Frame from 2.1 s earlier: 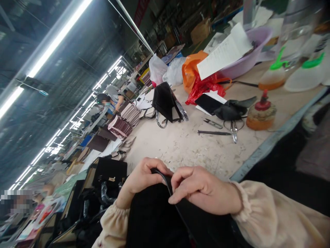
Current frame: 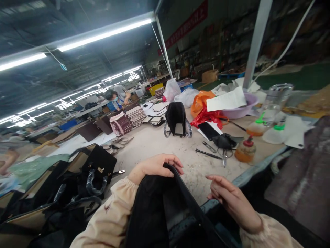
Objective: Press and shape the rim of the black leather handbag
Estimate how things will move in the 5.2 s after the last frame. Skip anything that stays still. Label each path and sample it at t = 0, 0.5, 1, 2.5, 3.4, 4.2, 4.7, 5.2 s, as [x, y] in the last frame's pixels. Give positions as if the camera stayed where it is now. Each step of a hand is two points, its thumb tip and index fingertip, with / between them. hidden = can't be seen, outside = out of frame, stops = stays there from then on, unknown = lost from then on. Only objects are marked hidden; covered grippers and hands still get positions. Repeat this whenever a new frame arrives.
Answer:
black leather handbag shell: [165, 207] [156, 223] [174, 222] [176, 203] [175, 202] [172, 202] stops
left hand: [175, 178]/[183, 169] [154, 173]/[166, 163] [161, 173]/[166, 171] [164, 168]/[170, 164] [162, 168]/[171, 167] [164, 170]/[173, 168] [164, 169]/[173, 166] [165, 172]/[175, 169]
right hand: [214, 184]/[206, 177] [242, 210]/[235, 194] unknown

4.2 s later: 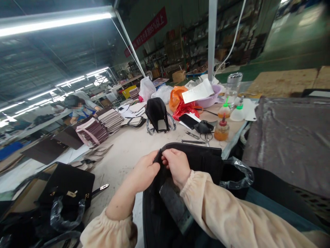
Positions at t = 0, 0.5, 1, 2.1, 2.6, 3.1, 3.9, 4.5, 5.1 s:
black leather handbag shell: [173, 196] [169, 198] [171, 197] [168, 196] [172, 196] [174, 195] [176, 191] [176, 190] [172, 195]
left hand: [157, 165]/[165, 161] [156, 164]/[165, 158] [158, 167]/[168, 161] [158, 166]/[168, 155] [159, 164]/[167, 156] [160, 159]/[168, 154] [163, 152]/[164, 155] [159, 151]/[161, 148] [154, 153]/[157, 152]
right hand: [164, 154]/[163, 157] [163, 156]/[163, 161] [165, 154]/[166, 155] [166, 159]/[165, 152] [167, 156]/[163, 150] [169, 160]/[164, 154] [175, 157]/[166, 146] [174, 157]/[165, 147] [173, 165]/[163, 157]

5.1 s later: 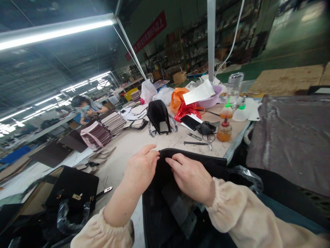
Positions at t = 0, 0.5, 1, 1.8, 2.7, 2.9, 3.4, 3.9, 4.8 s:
left hand: [156, 156]/[159, 155] [157, 156]/[160, 157] [156, 156]/[161, 158] [155, 159]/[161, 159] [159, 158]/[164, 158] [159, 158]/[164, 158] [159, 159]/[164, 158] [159, 159]/[163, 159] [162, 156]/[166, 159]
right hand: [175, 168]/[166, 159] [174, 163]/[166, 150] [173, 160]/[165, 150] [167, 152]/[167, 154] [168, 156]/[165, 154] [167, 156]/[164, 155] [167, 155]/[166, 158] [166, 155]/[165, 155] [169, 155]/[169, 157]

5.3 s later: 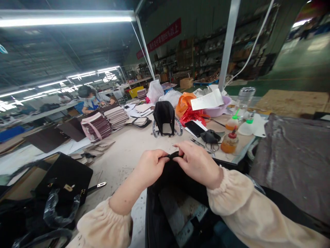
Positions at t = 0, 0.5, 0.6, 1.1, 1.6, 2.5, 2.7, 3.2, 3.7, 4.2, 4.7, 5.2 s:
black leather handbag shell: [178, 201] [178, 199] [178, 199] [180, 198] [181, 199] [179, 197] [179, 198] [182, 198] [182, 196] [179, 199] [179, 199] [186, 200]
left hand: [167, 158]/[172, 160] [168, 158]/[172, 162] [168, 158]/[172, 162] [167, 156]/[171, 157] [172, 156]/[172, 157] [171, 156]/[165, 160] [172, 153]/[172, 154] [174, 155]/[176, 155] [179, 153]/[180, 154] [177, 157]/[179, 156] [177, 155]/[173, 159] [177, 156]/[176, 154]
right hand: [177, 157]/[173, 148] [174, 154]/[173, 155] [174, 154]/[173, 156] [178, 157]/[170, 144] [189, 176]/[179, 173] [188, 202]/[182, 205] [191, 203]/[182, 203] [197, 154]/[193, 152] [196, 156]/[194, 154] [190, 162]/[192, 153] [182, 154]/[190, 157] [193, 156]/[189, 145]

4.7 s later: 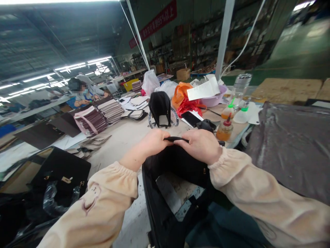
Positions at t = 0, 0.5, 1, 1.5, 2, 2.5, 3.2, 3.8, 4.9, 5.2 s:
black leather handbag shell: [174, 183] [181, 184] [183, 185] [177, 187] [173, 189] [172, 188] [170, 187] stops
left hand: [173, 143]/[169, 147] [172, 143]/[171, 142] [169, 139]/[170, 140] [167, 141]/[167, 144] [168, 144]/[170, 144] [166, 142]/[167, 144] [166, 147]/[168, 139] [166, 142]/[165, 148] [166, 143]/[168, 146] [166, 143]/[166, 148]
right hand: [177, 141]/[185, 144] [188, 143]/[184, 132] [196, 150]/[192, 142] [196, 154]/[193, 147] [197, 149]/[194, 141] [180, 146]/[173, 142] [174, 143]/[173, 144] [174, 142]/[174, 143] [172, 142]/[179, 147] [177, 144]/[183, 146]

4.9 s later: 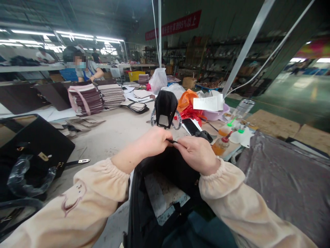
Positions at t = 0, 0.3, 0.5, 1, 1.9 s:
black leather handbag shell: [166, 189] [164, 190] [167, 187] [169, 177] [174, 181]
left hand: [170, 143]/[170, 146] [171, 144]/[169, 149] [169, 141]/[162, 147] [161, 144]/[163, 136] [172, 133]/[165, 140]
right hand: [176, 144]/[181, 150] [182, 147]/[186, 151] [196, 159]/[197, 149] [192, 142]/[194, 142] [215, 161]/[217, 148]

